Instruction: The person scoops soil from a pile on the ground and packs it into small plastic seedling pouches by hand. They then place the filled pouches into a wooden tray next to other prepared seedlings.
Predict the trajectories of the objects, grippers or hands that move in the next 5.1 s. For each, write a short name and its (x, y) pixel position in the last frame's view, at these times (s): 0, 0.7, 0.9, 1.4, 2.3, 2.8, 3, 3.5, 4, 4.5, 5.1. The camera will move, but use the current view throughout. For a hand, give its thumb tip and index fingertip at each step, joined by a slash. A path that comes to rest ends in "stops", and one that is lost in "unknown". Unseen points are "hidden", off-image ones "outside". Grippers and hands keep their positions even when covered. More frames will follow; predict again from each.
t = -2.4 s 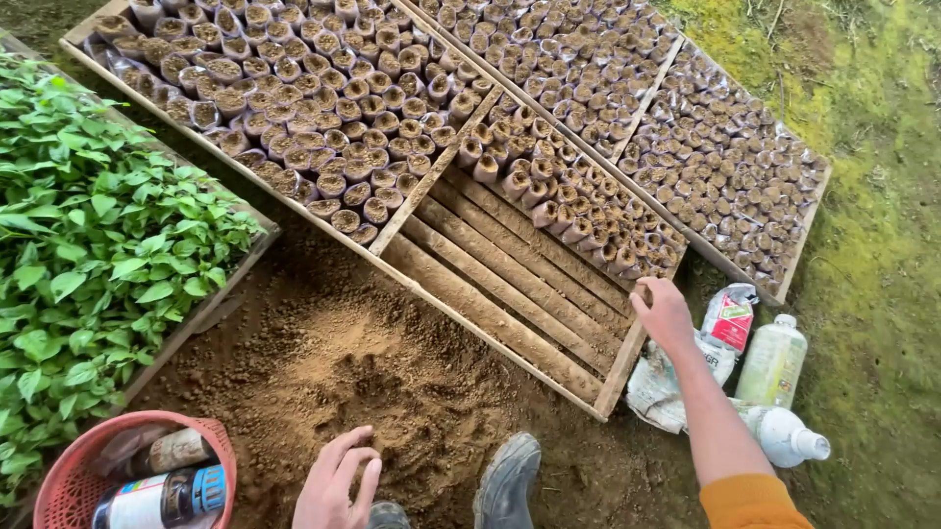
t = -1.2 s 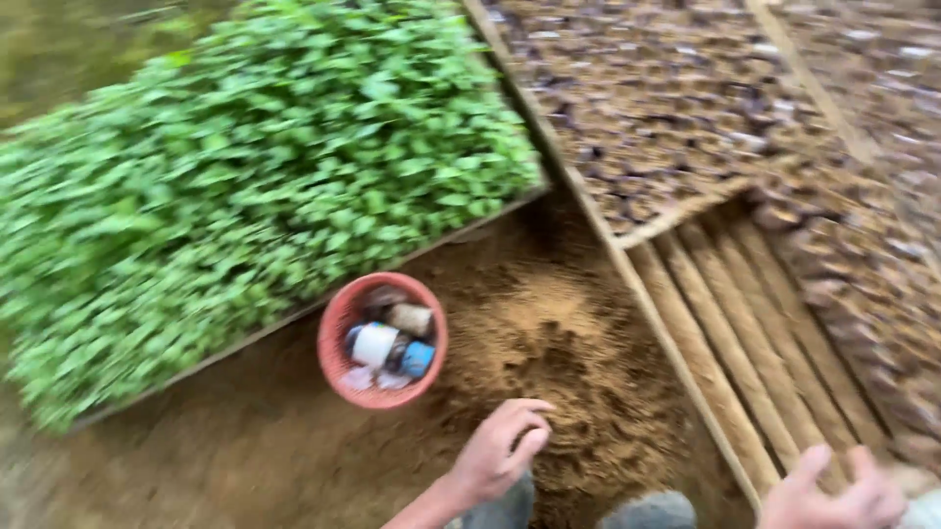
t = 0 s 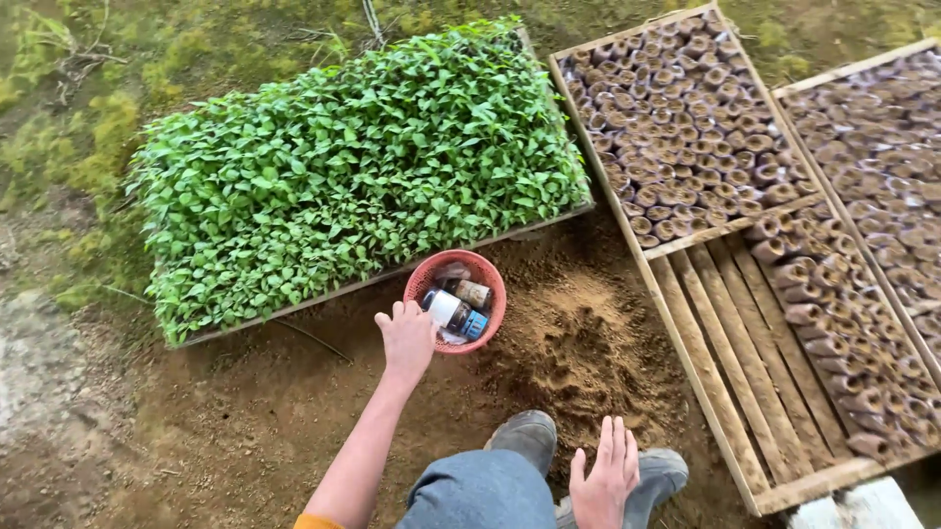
small plastic seedling pouch: hidden (610, 399) (628, 408) (629, 407) (621, 386) (598, 373) (587, 371) (528, 356) (567, 366) stops
left hand: (433, 324)/(422, 322) (603, 394)/(604, 402) (623, 403)/(630, 398) (616, 390)/(618, 373) (616, 391)/(611, 352) (602, 378)/(588, 341) (588, 369)/(584, 331) (563, 404)/(549, 376) (586, 397)/(563, 381) (578, 390)/(560, 379) (567, 381)/(557, 371)
right hand: (577, 456)/(609, 422) (609, 411)/(602, 405) (640, 418)/(632, 409) (642, 417)/(638, 415) (625, 396)/(619, 394) (606, 387)/(602, 374) (582, 381)/(575, 366) (525, 359)/(532, 323) (599, 362)/(601, 356) (580, 397)/(589, 354) (576, 377)/(567, 354)

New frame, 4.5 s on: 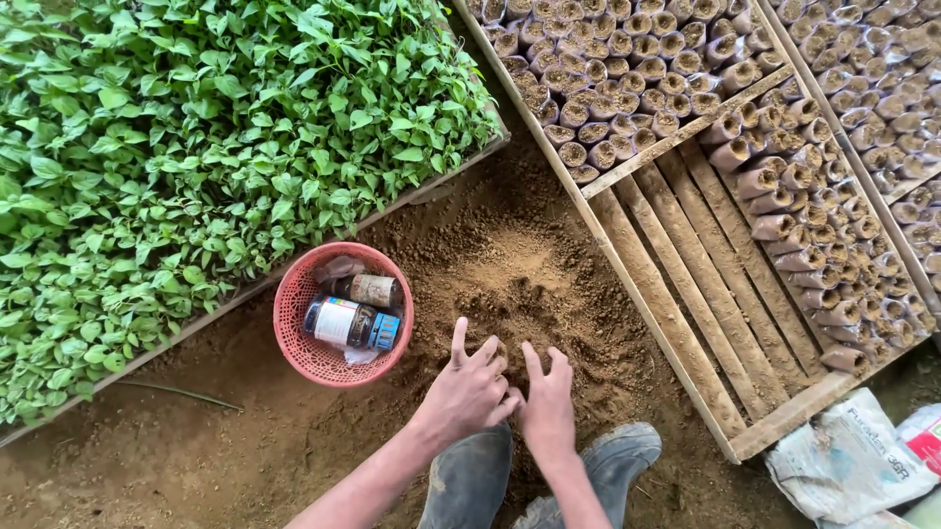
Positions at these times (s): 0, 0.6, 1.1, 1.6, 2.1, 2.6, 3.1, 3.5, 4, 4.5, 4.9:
small plastic seedling pouch: (497, 357) (494, 360) (486, 356) (486, 360) (488, 362) (488, 355) (490, 375) (494, 381) (488, 386) (465, 365) (469, 356)
left hand: (518, 395)/(496, 379) (504, 385)/(491, 371) (509, 396)/(481, 384) (500, 392)/(477, 382) (501, 385)/(483, 374) (475, 395)/(477, 391) (474, 339)/(514, 345) (491, 350)/(507, 366) (486, 356)/(505, 369) (461, 335)/(477, 349) (461, 329)/(481, 343)
right hand: (524, 393)/(528, 339) (514, 378)/(500, 348) (516, 381)/(518, 343) (501, 382)/(507, 323) (503, 379)/(499, 338) (500, 369)/(497, 353) (499, 385)/(498, 367) (485, 405)/(485, 398) (490, 384)/(493, 371) (494, 366)/(516, 318) (511, 361)/(515, 338)

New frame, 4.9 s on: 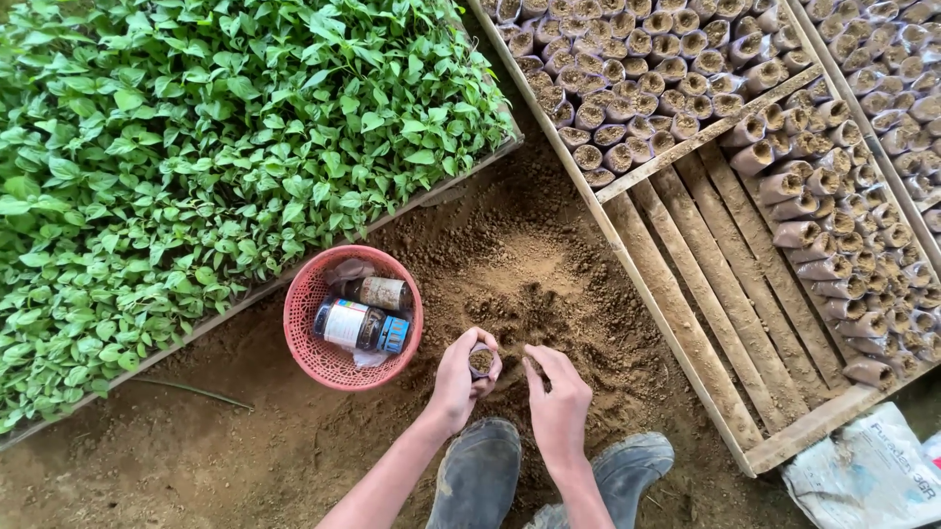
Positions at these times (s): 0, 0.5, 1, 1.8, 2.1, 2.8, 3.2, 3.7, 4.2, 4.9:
small plastic seedling pouch: (481, 361) (502, 368) (506, 379) (501, 380) (504, 376) (507, 382) (492, 367) (473, 356) (495, 357) (506, 364)
left hand: (473, 334)/(493, 349) (499, 337)/(520, 358) (508, 342)/(524, 370) (507, 345)/(524, 366) (506, 346)/(527, 364) (511, 348)/(523, 372) (494, 336)/(508, 357) (467, 329)/(484, 343) (481, 326)/(507, 343) (501, 338)/(523, 353)
right hand: (523, 368)/(528, 345) (530, 387)/(511, 363) (519, 392)/(514, 386) (516, 389)/(515, 380) (523, 391)/(512, 363) (532, 393)/(512, 366) (516, 387)/(497, 356) (498, 371)/(497, 327) (498, 375)/(505, 335) (527, 388)/(499, 357)

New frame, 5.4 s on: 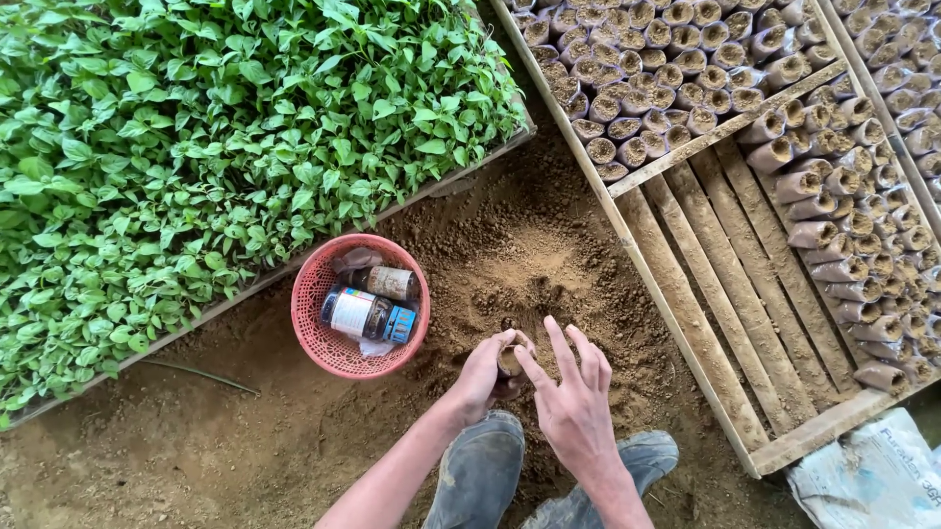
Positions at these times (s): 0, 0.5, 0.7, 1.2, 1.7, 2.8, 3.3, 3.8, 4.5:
small plastic seedling pouch: (510, 361) (512, 372) (513, 372) (506, 364) (476, 348) (516, 356) (514, 355) (511, 356) (503, 356)
left hand: (509, 333)/(526, 352) (517, 346)/(529, 365) (515, 344)/(532, 357) (504, 336)/(521, 356) (469, 317)/(488, 335) (506, 328)/(534, 341) (497, 325)/(529, 338) (494, 327)/(525, 345) (487, 327)/(518, 344)
right hand: (540, 379)/(521, 347) (522, 389)/(521, 376) (519, 393)/(520, 388) (522, 388)/(503, 357) (519, 365)/(526, 332) (500, 393)/(514, 343) (509, 390)/(517, 342) (505, 391)/(518, 340) (497, 395)/(522, 341)

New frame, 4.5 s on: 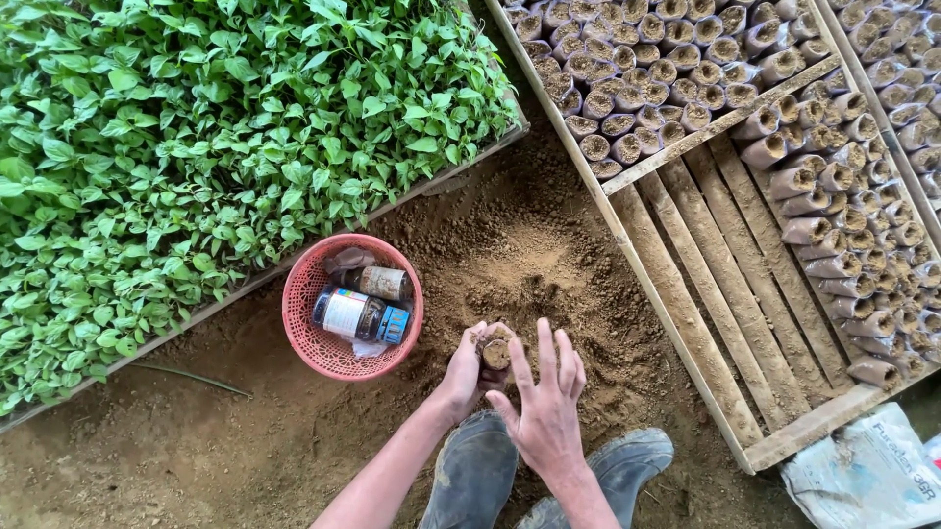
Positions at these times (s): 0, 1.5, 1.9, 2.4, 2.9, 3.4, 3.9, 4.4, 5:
small plastic seedling pouch: (496, 354) (504, 360) (527, 371) (664, 392) outside outside (886, 366) stops
left hand: (479, 325)/(510, 342) (479, 326)/(521, 341) (515, 341)/(534, 334) (524, 368)/(545, 352) (547, 407)/(552, 377) (530, 397)/(527, 349) (513, 399)/(509, 349) (465, 373)/(442, 333) (486, 351)/(482, 299)
right hand: (489, 394)/(515, 338) (496, 389)/(510, 348) (514, 385)/(524, 358) (626, 397)/(616, 384) (895, 374)/(911, 361) (893, 369)/(929, 371) (899, 371)/(917, 381) (531, 400)/(587, 393) (546, 333)/(574, 299)

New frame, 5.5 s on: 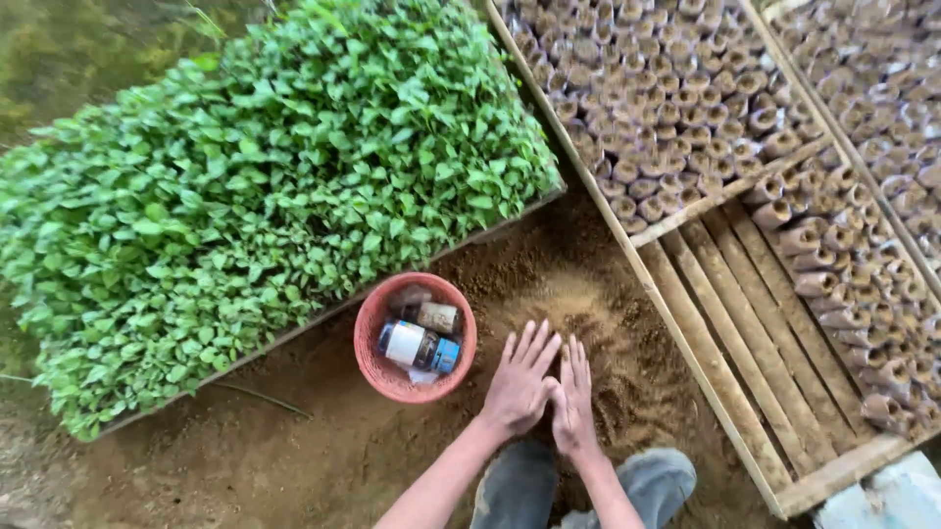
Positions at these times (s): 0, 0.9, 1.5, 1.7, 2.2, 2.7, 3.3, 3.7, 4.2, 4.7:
small plastic seedling pouch: hidden hidden (576, 438) (593, 437) (590, 438) (582, 435) (573, 424) (564, 404) (551, 390) (543, 392)
left hand: (558, 379)/(556, 335) (406, 375)/(393, 369) (575, 451)/(571, 445) (583, 448)/(581, 445) (579, 433)/(581, 435) (575, 434)/(567, 435) (566, 412)/(559, 428) (553, 425)/(536, 427) (544, 399)/(540, 379) (539, 394)/(542, 384)
right hand: (557, 380)/(566, 341) (567, 459)/(590, 434) (580, 447)/(573, 430) (602, 445)/(589, 443) (599, 439)/(584, 443) (589, 441)/(582, 447) (583, 429)/(573, 435) (581, 413)/(573, 419) (561, 409)/(573, 391) (553, 398)/(552, 397)

